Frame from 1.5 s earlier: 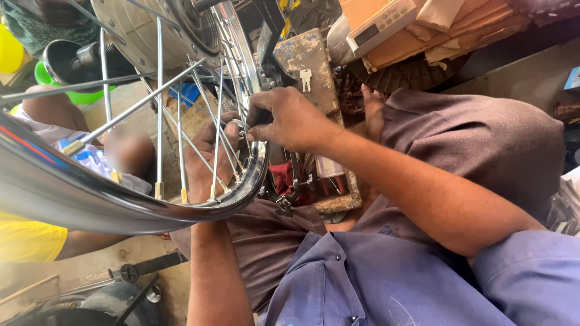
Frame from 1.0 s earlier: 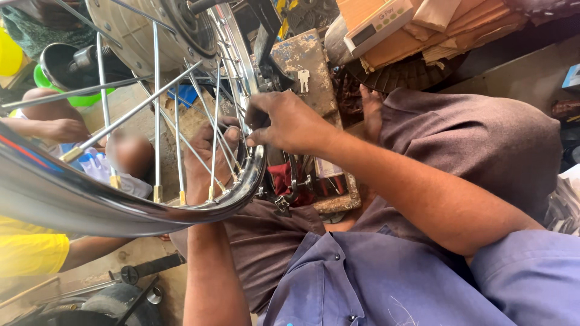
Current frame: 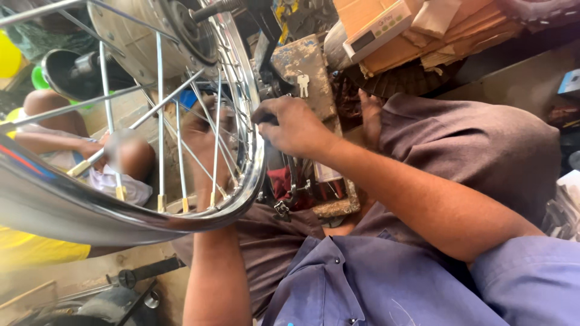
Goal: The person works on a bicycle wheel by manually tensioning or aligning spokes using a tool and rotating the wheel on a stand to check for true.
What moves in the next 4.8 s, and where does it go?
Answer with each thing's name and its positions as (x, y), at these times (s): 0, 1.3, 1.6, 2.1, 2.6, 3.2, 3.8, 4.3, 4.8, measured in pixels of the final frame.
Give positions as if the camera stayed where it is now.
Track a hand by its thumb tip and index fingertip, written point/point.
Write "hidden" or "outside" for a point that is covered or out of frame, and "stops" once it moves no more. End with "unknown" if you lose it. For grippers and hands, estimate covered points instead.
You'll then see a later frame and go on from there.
chrome spoked wheel: (150, 109) (155, 110) (153, 112) (147, 113) (142, 123) (146, 130) (166, 121) (175, 121) (174, 126)
round metal spoke wrench: (230, 136) (240, 143) (241, 144) (245, 141) (243, 124) (285, 101) (274, 105) (269, 108) (267, 109)
left hand: (226, 109)/(220, 100) (224, 148)/(230, 128) (232, 151)/(240, 132) (241, 141)/(237, 133) (36, 228)/(38, 197) (238, 203)/(235, 180) (249, 203)/(240, 194) (246, 201)/(239, 195) (240, 200)/(235, 195)
right hand: (260, 127)/(257, 120) (253, 142)/(251, 138) (256, 143)/(254, 139) (250, 153)/(253, 131) (244, 127)/(242, 120) (284, 100)/(276, 86) (279, 104)/(281, 95) (272, 109)/(281, 100) (270, 110)/(280, 100)

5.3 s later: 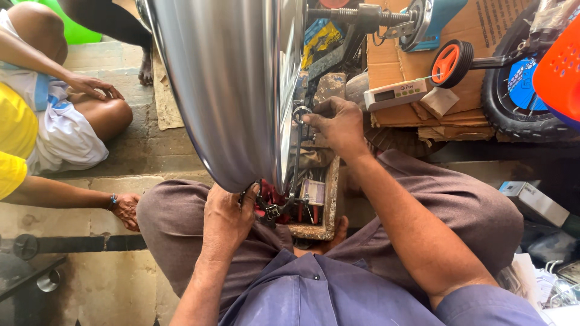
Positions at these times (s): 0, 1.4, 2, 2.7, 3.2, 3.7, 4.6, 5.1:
chrome spoked wheel: (227, 91) (225, 96) (224, 100) (225, 101) (224, 100) (225, 100) (210, 98) (217, 98)
left hand: (256, 185)/(253, 177) (257, 184)/(253, 175) (260, 183)/(255, 175) (259, 181)/(254, 172) (258, 181)/(255, 172) (260, 181)/(254, 172) (247, 186)/(243, 174) (240, 173)/(224, 174)

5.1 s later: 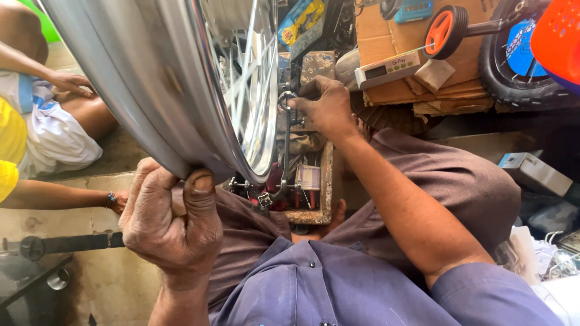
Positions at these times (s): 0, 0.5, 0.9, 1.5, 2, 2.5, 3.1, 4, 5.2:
chrome spoked wheel: (177, 86) (177, 65) (169, 59) (178, 52) (181, 52) (171, 54) (170, 55) (177, 58) (181, 57)
round metal spoke wrench: (287, 101) (289, 102) (288, 100) (274, 110) (272, 112) (289, 107) (274, 111) (269, 109) (266, 110)
left hand: (209, 166)/(197, 168) (194, 113)/(198, 104) (243, 120)/(232, 101) (254, 110)/(250, 87) (253, 107)/(260, 92) (251, 112)/(249, 92) (253, 112)/(250, 94) (251, 110)/(252, 93) (248, 110)/(253, 96)
right hand: (292, 102)/(301, 95) (293, 102)/(301, 94) (296, 108)/(281, 82) (282, 105)/(274, 99) (286, 114)/(271, 96) (298, 112)/(273, 83) (287, 104)/(276, 97) (280, 110)/(266, 97) (269, 105)/(268, 95)

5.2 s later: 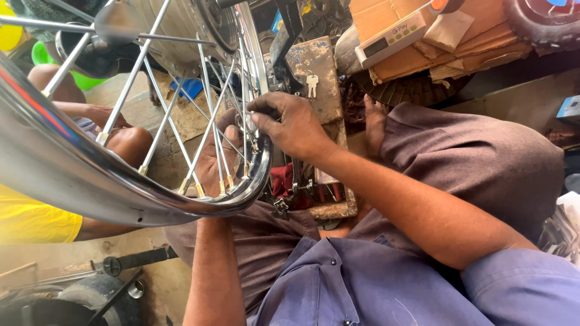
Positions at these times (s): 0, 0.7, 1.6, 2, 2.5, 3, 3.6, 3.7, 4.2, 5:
round metal spoke wrench: (253, 123) (254, 126) (255, 119) (260, 117) (254, 125) (248, 125) (242, 133) (241, 135) (236, 142) (234, 148)
left hand: (229, 131)/(236, 113) (233, 132)/(235, 110) (233, 132)/(242, 108) (232, 130)/(241, 113) (231, 133)/(236, 111) (247, 122)/(237, 126) (246, 118)/(241, 109) (230, 121)/(226, 115) (228, 141)/(232, 124) (240, 146)/(239, 134)
right hand: (254, 118)/(252, 107) (251, 122)/(250, 110) (260, 124)/(245, 99) (261, 109)/(251, 101) (255, 124)/(250, 105) (257, 130)/(254, 118) (266, 133)/(262, 117) (267, 132)/(262, 117) stops

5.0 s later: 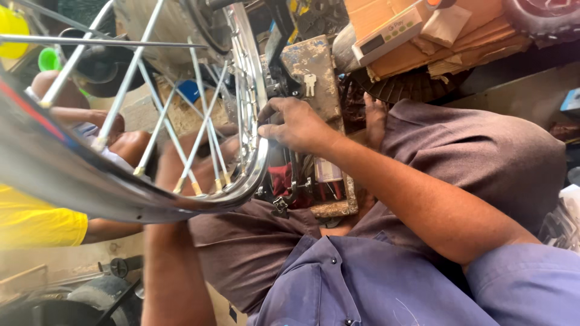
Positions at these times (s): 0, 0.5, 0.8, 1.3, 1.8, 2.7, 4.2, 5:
round metal spoke wrench: (230, 149) (228, 153) (225, 137) (227, 142) (230, 150) (223, 136) (236, 121) (240, 121)
left hand: (237, 146)/(236, 134) (228, 157)/(234, 137) (228, 132)/(218, 122) (237, 138)/(232, 126) (237, 149)/(246, 137) (219, 134)/(224, 121) (233, 109)/(231, 102) (243, 114)/(239, 104)
right hand: (261, 131)/(263, 120) (259, 132)/(260, 124) (260, 127)/(263, 119) (261, 127)/(263, 119) (260, 132)/(262, 123) (260, 134)/(262, 125) (258, 142)/(261, 131) (261, 142)/(265, 131)

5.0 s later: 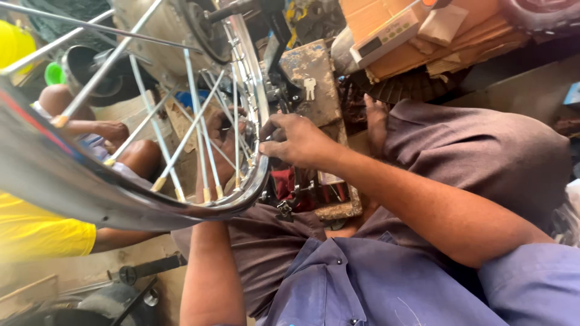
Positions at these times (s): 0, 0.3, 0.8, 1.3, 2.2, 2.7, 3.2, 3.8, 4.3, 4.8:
chrome spoked wheel: (150, 109) (154, 105) (142, 100) (142, 101) (187, 119) (200, 114) (201, 116) (183, 128) (173, 140) (169, 144)
round metal spoke wrench: (241, 129) (243, 133) (249, 126) (255, 118) (281, 111) (278, 114) stops
left hand: (244, 123)/(240, 112) (239, 128)/(234, 118) (215, 119)/(229, 107) (245, 120)/(236, 105) (253, 200)/(246, 195) (254, 198)/(255, 198) (254, 197)/(258, 200) (238, 201)/(233, 196) (235, 208)/(231, 204) (234, 208)/(226, 204)
right hand: (262, 150)/(266, 139) (261, 149)/(264, 141) (267, 129)/(271, 123) (258, 126)/(261, 114) (285, 111)/(289, 107) (282, 113)/(288, 108) stops

